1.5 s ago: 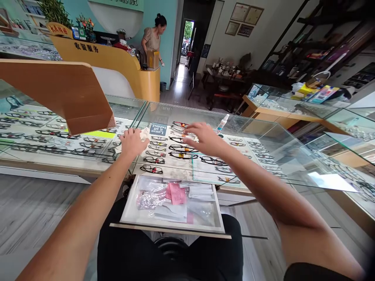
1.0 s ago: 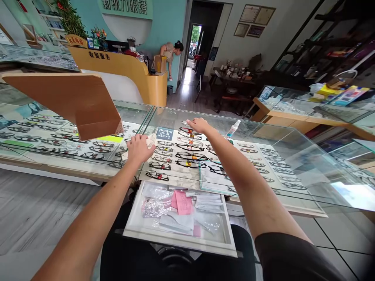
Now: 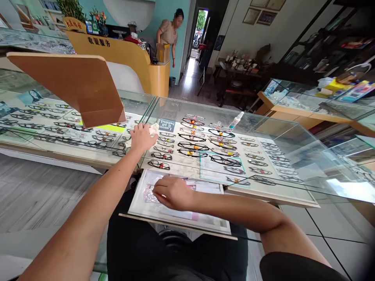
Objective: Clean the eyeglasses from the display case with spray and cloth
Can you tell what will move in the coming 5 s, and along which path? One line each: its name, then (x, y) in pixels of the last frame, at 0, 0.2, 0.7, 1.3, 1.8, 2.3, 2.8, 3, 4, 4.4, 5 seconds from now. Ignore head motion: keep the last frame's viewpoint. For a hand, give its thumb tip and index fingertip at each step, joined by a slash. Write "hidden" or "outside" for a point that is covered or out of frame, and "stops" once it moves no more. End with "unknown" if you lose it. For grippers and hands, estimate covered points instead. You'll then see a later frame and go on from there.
white cleaning cloth: (152, 130) (151, 130) (152, 130) (150, 130) (141, 129) stops
black eyeglasses with red tag: (159, 165) (159, 165) (155, 162) (156, 163) (158, 163) (154, 144) (155, 144) (159, 144) stops
black eyeglasses with red tag: (161, 156) (161, 156) (156, 156) (157, 157) (159, 157) (155, 136) (155, 137) (163, 137) stops
thin-rimmed eyeglasses with red tag: (163, 150) hidden hidden hidden hidden hidden hidden hidden hidden hidden (162, 125)
left hand: (155, 134)/(149, 128) (155, 134)/(149, 128) (155, 134)/(149, 128) (149, 131)/(147, 127) (139, 132)/(137, 127) (134, 131)/(135, 127) stops
right hand: (155, 190)/(155, 189) (156, 172)/(158, 169) (157, 164)/(161, 162) (158, 165)/(160, 163) (164, 165)/(164, 166) (156, 144)/(158, 144) (155, 144)/(159, 140) (147, 162)/(148, 156) unknown

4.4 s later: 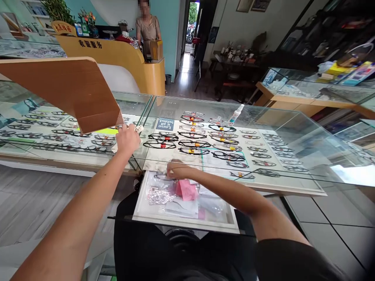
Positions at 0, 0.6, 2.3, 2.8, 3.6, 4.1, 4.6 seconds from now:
white cleaning cloth: (138, 130) (138, 131) (138, 131) (138, 131) (138, 130) (117, 147) (118, 146)
thin-rimmed eyeglasses with yellow tag: hidden hidden hidden hidden (166, 161) (162, 116) (162, 116)

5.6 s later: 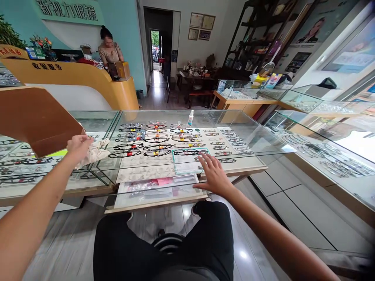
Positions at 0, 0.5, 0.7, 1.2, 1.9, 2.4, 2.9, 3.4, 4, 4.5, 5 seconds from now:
black full-rim eyeglasses: (189, 152) (189, 152) (189, 152) (189, 152) (189, 152) (193, 152) (191, 143) (121, 106) (116, 110) stops
left hand: (93, 136)/(90, 138) (174, 241)/(174, 232) unknown
right hand: (192, 185)/(197, 155) (204, 157)/(207, 147) (206, 143)/(212, 136) (206, 146)/(212, 139) (207, 145)/(212, 139) (207, 145)/(212, 138) (209, 144)/(213, 140) (211, 142)/(214, 141) (131, 154)/(133, 152) (129, 150)/(132, 149) (130, 135)/(132, 136)

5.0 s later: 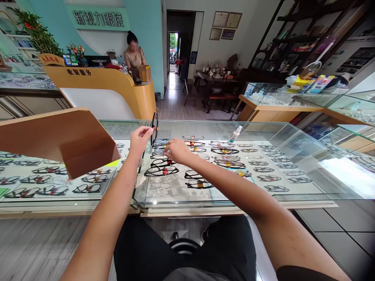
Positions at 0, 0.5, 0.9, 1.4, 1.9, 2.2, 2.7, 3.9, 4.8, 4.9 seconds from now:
black eyeglasses with red tag: (162, 172) (162, 172) (162, 172) (162, 172) (159, 172) (158, 174) (164, 171) (163, 164) stops
right hand: (165, 154)/(165, 154) (164, 154)/(164, 154) (164, 153)/(164, 154) (164, 148)/(164, 150) (159, 172)/(163, 168) (159, 173)/(161, 172) (169, 169)/(169, 171) (196, 154)/(196, 154) (194, 146)/(194, 146) (194, 151)/(195, 150)

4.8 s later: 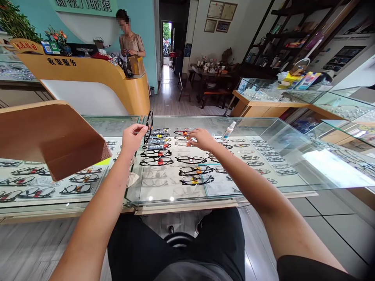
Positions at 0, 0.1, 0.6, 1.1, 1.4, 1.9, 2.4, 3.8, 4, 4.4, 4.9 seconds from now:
black eyeglasses with yellow tag: (196, 180) (196, 180) (194, 179) (190, 170) (187, 164) stops
black eyeglasses with orange tag: (196, 170) (196, 170) (193, 170) (189, 163) (187, 157) stops
round black eyeglasses with yellow tag: (219, 147) (219, 147) (219, 147) (219, 147) (219, 147) (219, 147) (218, 146) (215, 137) stops
brown eyeglasses with yellow tag: (223, 159) (223, 159) (223, 159) (223, 159) (223, 159) (223, 159) (223, 159) (221, 147) (223, 147) (217, 150) (215, 149)
thin-rimmed eyeglasses with orange tag: (229, 169) (229, 169) (229, 169) (229, 169) (229, 169) (229, 169) (229, 169) (229, 169) (227, 160) (228, 164) (225, 161)
right hand: (188, 142)/(188, 143) (189, 147)/(189, 146) (197, 178)/(196, 171) (192, 169)/(191, 163) (190, 163)/(188, 158) (222, 151)/(221, 149) (221, 151)/(220, 151) (223, 159)/(222, 159) (228, 168)/(228, 169) (222, 159)/(222, 161) (222, 157)/(222, 159)

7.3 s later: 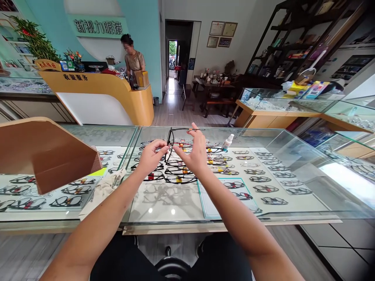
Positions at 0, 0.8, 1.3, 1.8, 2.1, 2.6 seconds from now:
small spray bottle: (227, 142) (227, 142) (227, 142) (228, 141) (233, 135) (169, 136)
black full-rim eyeglasses: (170, 145) (171, 142) (216, 121) (279, 126) (281, 126) (253, 117)
left hand: (170, 147)/(168, 150) (170, 147)/(168, 148) (185, 136)/(184, 127) (230, 142)/(228, 134) (232, 135)/(232, 135) (173, 129)/(161, 124)
right hand: (175, 145)/(186, 133) (166, 155)/(167, 144) (204, 129)/(204, 116) (265, 124)/(269, 116) (267, 123)/(273, 115) (236, 122)/(235, 114)

